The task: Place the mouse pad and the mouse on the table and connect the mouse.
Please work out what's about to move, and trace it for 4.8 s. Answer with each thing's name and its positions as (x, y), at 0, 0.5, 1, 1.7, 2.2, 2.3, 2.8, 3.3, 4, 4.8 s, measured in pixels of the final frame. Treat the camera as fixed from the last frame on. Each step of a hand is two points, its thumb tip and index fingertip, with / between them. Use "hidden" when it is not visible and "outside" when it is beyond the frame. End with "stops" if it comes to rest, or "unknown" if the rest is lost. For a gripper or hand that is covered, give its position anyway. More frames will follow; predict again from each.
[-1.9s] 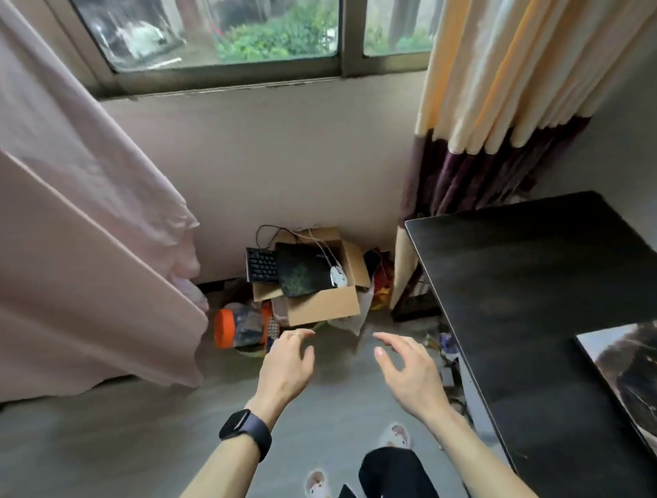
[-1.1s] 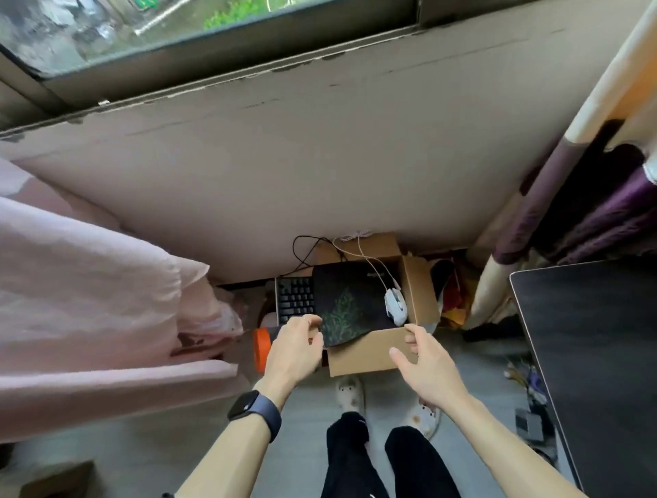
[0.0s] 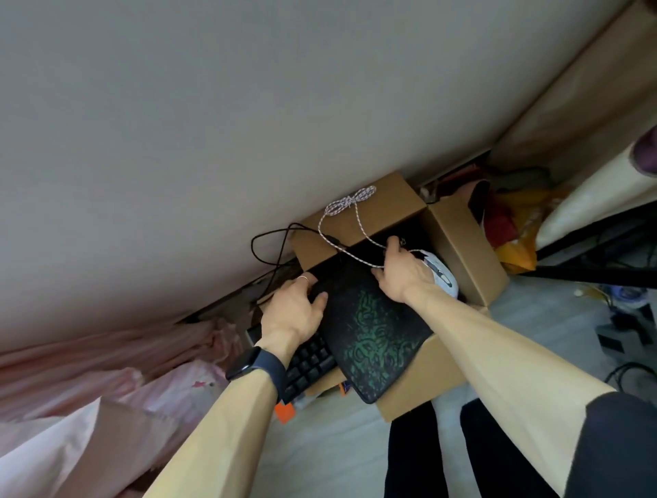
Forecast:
black mouse pad with green pattern: (368, 323) (371, 324) (397, 325) hidden hidden hidden hidden hidden hidden outside
white wired mouse: (439, 274) (451, 288) (445, 351) hidden hidden hidden hidden hidden hidden hidden
left hand: (325, 290)/(314, 276) (322, 294)/(312, 281) (379, 318)/(375, 307) unknown
right hand: (375, 269)/(389, 246) (404, 268)/(408, 278) (488, 331)/(482, 350) unknown

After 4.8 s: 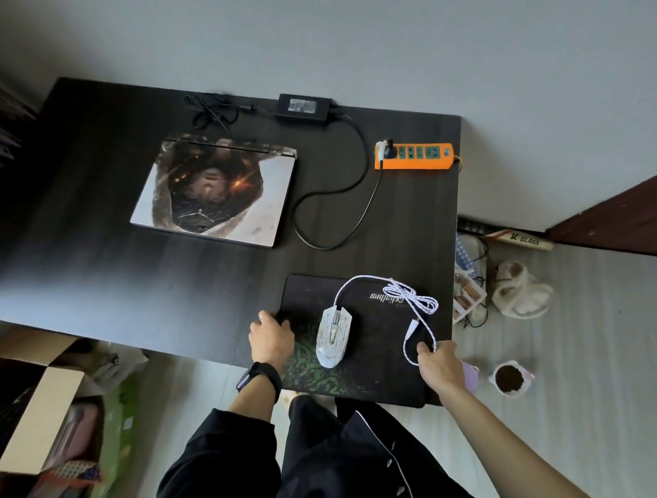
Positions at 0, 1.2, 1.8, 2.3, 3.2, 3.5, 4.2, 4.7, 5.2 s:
black mouse pad with green pattern: (357, 341) (350, 316) stops
white wired mouse: (333, 337) (333, 337) (337, 293) (313, 300) (303, 275) (314, 266) (336, 254) (330, 243) (334, 265)
black power adapter cord: (331, 193) (331, 193) (331, 193) (331, 193) (331, 193) (344, 182) (342, 160) stops
left hand: (285, 322)/(271, 320) (276, 293)/(267, 294) (381, 305)/(376, 318) (262, 242)/(272, 240) (301, 223)/(296, 234) (320, 205)/(320, 205) (314, 192)/(320, 183) (328, 199)/(330, 193) (296, 206)/(297, 194)
right hand: (426, 344)/(434, 353) (416, 318)/(419, 323) (393, 288)/(399, 301) (339, 242)/(335, 246) (363, 271)/(369, 278) (366, 254)/(366, 267) (333, 208)/(326, 206) (330, 214)/(324, 210) (316, 208)/(312, 210)

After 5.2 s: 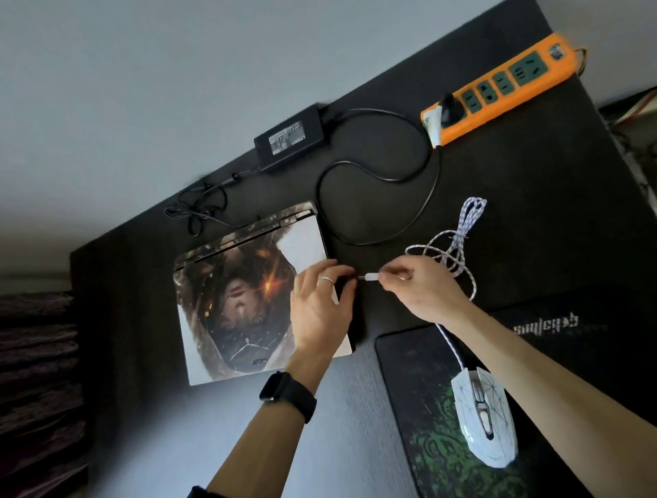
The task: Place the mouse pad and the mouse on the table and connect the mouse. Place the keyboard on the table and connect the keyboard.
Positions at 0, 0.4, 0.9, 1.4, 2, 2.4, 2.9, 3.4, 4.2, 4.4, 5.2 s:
black mouse pad with green pattern: (513, 406) (513, 406) (513, 406) (513, 406) (513, 406) (513, 406) (513, 406) (495, 398) (512, 418) stops
white wired mouse: (483, 416) (483, 420) (480, 418) (470, 398) (467, 399) (464, 408) (472, 410) (492, 387) (516, 412) stops
left hand: (351, 281)/(345, 264) (336, 265)/(298, 230) (340, 265)/(302, 228) (332, 270)/(303, 234) (330, 269)/(302, 236) (330, 272)/(303, 238) (340, 287)/(337, 257) (422, 426)/(406, 365) (461, 494)/(423, 430) outside/(380, 472) outside
right hand: (381, 272)/(377, 274) (380, 252)/(372, 247) (365, 259)/(355, 255) (358, 259)/(350, 256) (349, 263)/(342, 260) (350, 268)/(340, 261) (436, 390)/(478, 348) (469, 414)/(515, 363) (519, 489)/(552, 398) outside/(486, 469) outside

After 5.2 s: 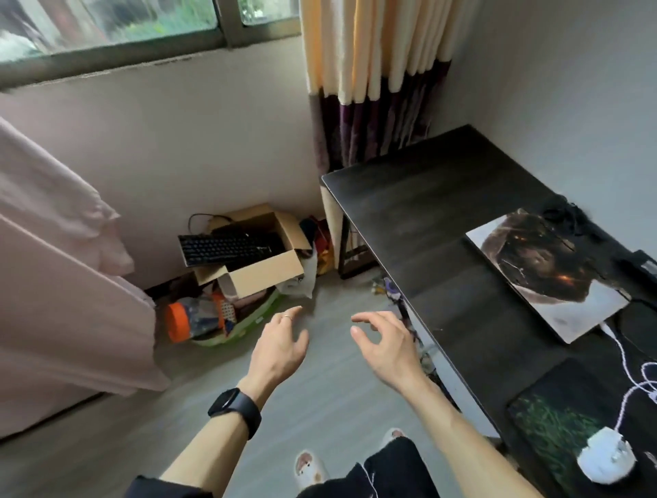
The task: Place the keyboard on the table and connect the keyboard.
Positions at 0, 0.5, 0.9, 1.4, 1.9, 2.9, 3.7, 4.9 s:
black wired keyboard: (224, 249) (224, 249) (224, 249) (224, 249) (223, 253) (219, 240) (220, 180) (424, 231)
left hand: (304, 330)/(297, 305) (226, 295)/(221, 282) (197, 242)/(193, 237) (181, 234)/(177, 234) (183, 243)/(172, 243) (189, 228)/(179, 229) (182, 156)/(178, 149) (379, 178)/(379, 176)
right hand: (355, 330)/(352, 321) (278, 277)/(274, 270) (246, 225)/(244, 223) (228, 219)/(236, 220) (215, 217)/(240, 217) (248, 196)/(246, 210) (268, 122)/(265, 136) (567, 128)/(550, 155)

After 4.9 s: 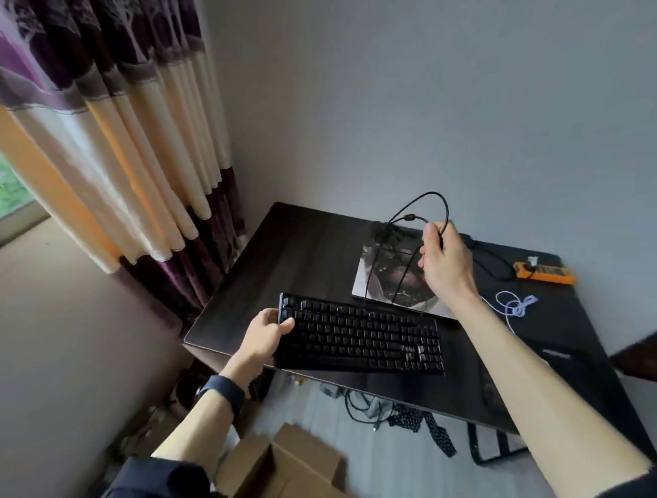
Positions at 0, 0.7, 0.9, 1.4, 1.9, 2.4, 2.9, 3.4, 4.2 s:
black wired keyboard: (359, 336) (397, 319) (401, 317) (395, 319) (382, 328) (390, 314) (386, 311) (371, 325) (369, 322)
left hand: (292, 322)/(287, 317) (327, 325)/(326, 323) (322, 342)/(320, 342) (328, 340)/(315, 338) (326, 308)/(326, 285) (334, 299)/(334, 296) (339, 286)/(341, 278) (337, 275)/(336, 272) (347, 272)/(349, 268)
right hand: (429, 225)/(428, 245) (424, 226)/(425, 238) (403, 188)/(400, 197) (347, 208)/(342, 213) (344, 310)/(339, 310) (351, 301)/(349, 300) (348, 281)/(347, 279) (365, 281)/(364, 277) (367, 266)/(368, 259)

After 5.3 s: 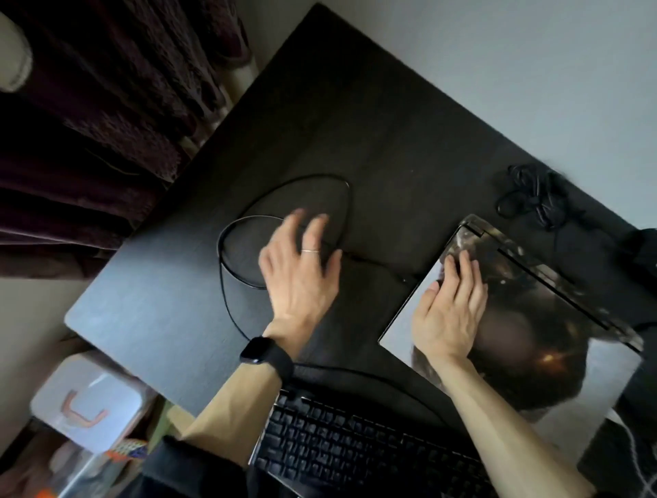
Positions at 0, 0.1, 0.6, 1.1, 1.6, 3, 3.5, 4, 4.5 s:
black wired keyboard: (370, 452) (370, 452) (354, 443) (345, 419) stops
open cardboard box: (183, 419) (183, 419) (183, 419) (183, 419) (183, 419) (230, 399) (113, 464) outside outside
left hand: (335, 255)/(318, 219) (279, 257)/(227, 238) (356, 202)/(340, 181) (352, 261)/(346, 229) (248, 371)/(257, 344) (218, 427)/(215, 425) outside (58, 470)/(66, 459) outside
right hand: (441, 285)/(454, 263) (440, 284)/(454, 262) (436, 290)/(449, 265) (433, 292)/(445, 266) (364, 340)/(351, 295) (281, 415)/(287, 405) (187, 464)/(215, 431) (141, 492)/(166, 452) outside

